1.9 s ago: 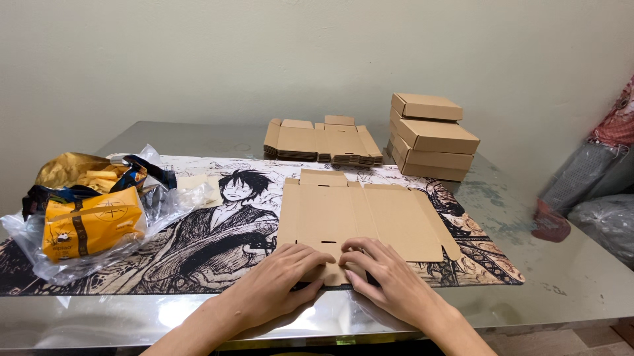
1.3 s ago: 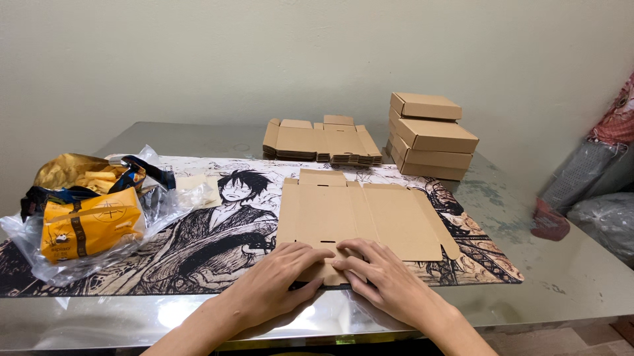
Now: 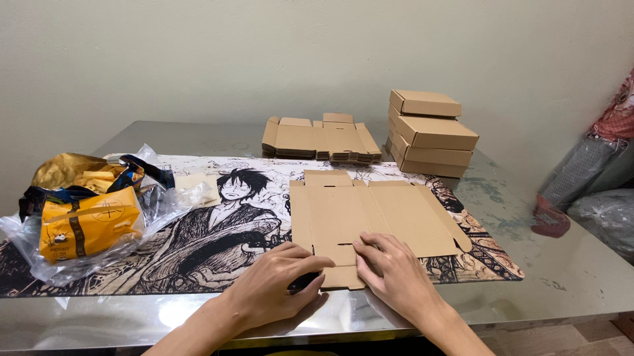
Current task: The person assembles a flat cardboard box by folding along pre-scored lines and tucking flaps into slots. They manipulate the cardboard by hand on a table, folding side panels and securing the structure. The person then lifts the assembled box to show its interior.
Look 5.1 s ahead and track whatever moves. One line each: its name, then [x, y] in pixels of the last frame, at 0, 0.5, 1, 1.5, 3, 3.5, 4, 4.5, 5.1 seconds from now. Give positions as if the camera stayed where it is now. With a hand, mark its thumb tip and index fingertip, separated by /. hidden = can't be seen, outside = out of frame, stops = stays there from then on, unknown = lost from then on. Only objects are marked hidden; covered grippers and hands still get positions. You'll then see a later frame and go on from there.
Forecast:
flat brown cardboard box blank: [369, 218] [325, 228] [312, 223] [315, 219] [318, 214] [318, 213] [319, 212] [321, 212] [325, 207]
left hand: [322, 283]/[332, 271] [295, 247]/[298, 229] [328, 286]/[323, 247] [327, 298]/[321, 249] [325, 280]/[330, 263] [322, 282]/[330, 265] [323, 278]/[327, 269] [325, 281]/[331, 268] [319, 276]/[327, 260]
right hand: [359, 265]/[355, 251] [345, 285]/[327, 273] [370, 256]/[362, 241] [381, 268]/[376, 237] [378, 279]/[378, 233] [366, 268]/[365, 270] [370, 269]/[370, 270] [363, 263]/[366, 272] [361, 264]/[366, 271]

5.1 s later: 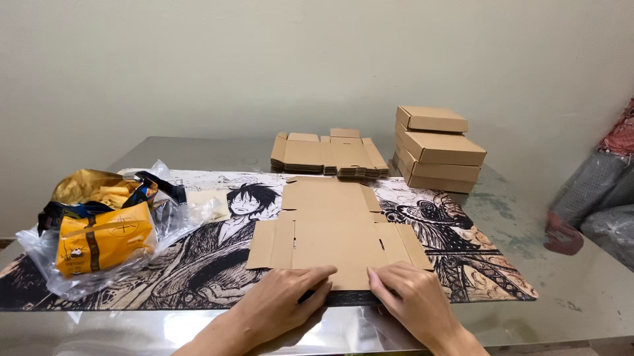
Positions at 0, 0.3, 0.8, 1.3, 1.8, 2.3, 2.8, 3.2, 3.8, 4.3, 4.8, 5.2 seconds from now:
flat brown cardboard box blank: [334, 224] [336, 224] [337, 224] [339, 225] [342, 226] [343, 228] [336, 233] [337, 230] [328, 237] [326, 232] stops
left hand: [328, 294]/[336, 278] [329, 297]/[337, 277] [325, 289]/[329, 281] [326, 297]/[335, 286] [324, 291]/[327, 290] [330, 319]/[346, 300] [320, 283]/[326, 273] [329, 290]/[318, 256] [340, 302]/[344, 287] [346, 325]/[355, 291] [347, 323]/[355, 283] [346, 321]/[353, 282]
right hand: [370, 282]/[375, 290] [359, 297]/[350, 281] [359, 296]/[349, 280] [355, 297]/[348, 284] [355, 298]/[345, 283] [352, 298]/[343, 273] [361, 301]/[346, 279] [397, 270]/[394, 250] [398, 288]/[395, 247] [398, 268]/[397, 247] [416, 249]/[424, 272] [406, 254]/[412, 271]

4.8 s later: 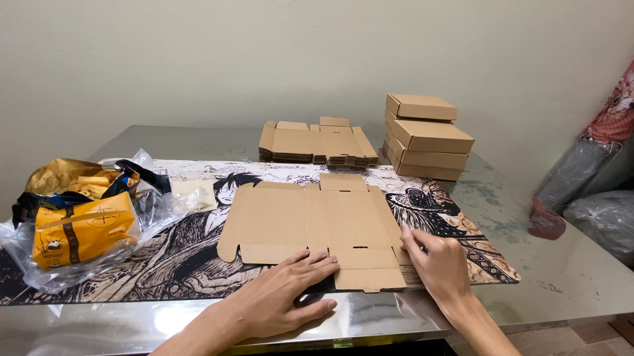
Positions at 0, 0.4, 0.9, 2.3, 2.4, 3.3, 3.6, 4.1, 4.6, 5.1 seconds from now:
left hand: [335, 309]/[344, 270] [334, 307]/[342, 269] [334, 307]/[341, 267] [354, 289]/[349, 262] [354, 283]/[350, 250] [354, 293]/[352, 257] [357, 296]/[358, 272] [358, 300]/[364, 265] stops
right hand: [405, 236]/[412, 258] [395, 241]/[400, 257] [380, 254]/[376, 250] [369, 260]/[365, 249] [376, 255]/[376, 255] [374, 256]/[392, 281] [374, 256]/[393, 281] [364, 265]/[369, 278] [383, 250]/[395, 279] [388, 248]/[398, 275]

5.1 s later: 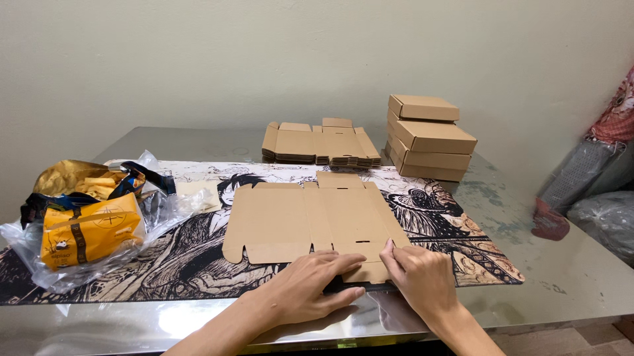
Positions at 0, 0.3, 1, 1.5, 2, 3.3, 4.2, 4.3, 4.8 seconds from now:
flat brown cardboard box blank: [318, 218] [322, 217] [337, 215] [334, 214] [351, 217] [363, 219] stops
left hand: [361, 298]/[366, 265] [363, 301]/[367, 272] [346, 287]/[347, 252] [321, 283]/[321, 250] [322, 282]/[320, 252] [319, 281]/[320, 264] [312, 269]/[304, 262] [309, 265]/[302, 267] [312, 265]/[303, 267]
right hand: [390, 248]/[400, 275] [391, 249]/[399, 272] [388, 256]/[392, 252] [353, 269]/[348, 242] [364, 260]/[364, 252] [349, 272]/[342, 256] stops

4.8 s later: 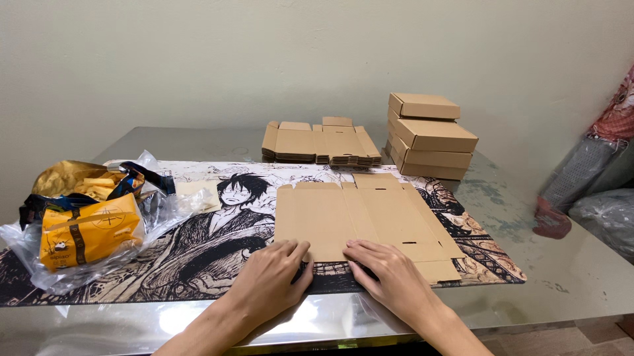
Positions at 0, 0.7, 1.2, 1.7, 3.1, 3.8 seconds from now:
flat brown cardboard box blank: [364, 218] [364, 219] [364, 218] [365, 219] [332, 227] [333, 227]
left hand: [313, 266]/[304, 267] [315, 240]/[311, 228] [312, 210]/[303, 213] [314, 208]/[305, 205] [300, 216]/[302, 196] [315, 207]/[310, 196]
right hand: [351, 271]/[344, 257] [351, 275]/[347, 251] [351, 275]/[346, 251] [352, 274]/[349, 246] [311, 216]/[319, 200] [365, 215]/[366, 201]

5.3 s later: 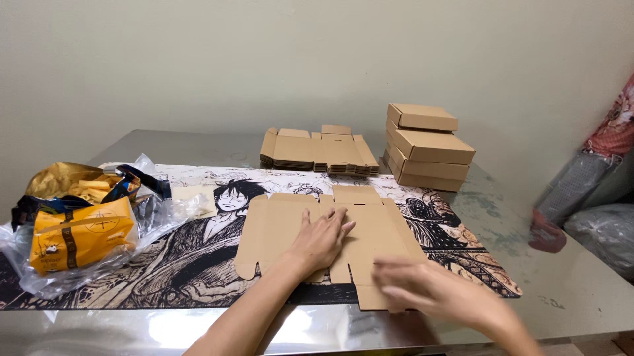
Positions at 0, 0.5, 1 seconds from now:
left hand: [351, 229]/[346, 226] [305, 208]/[304, 195] [262, 231]/[260, 216]

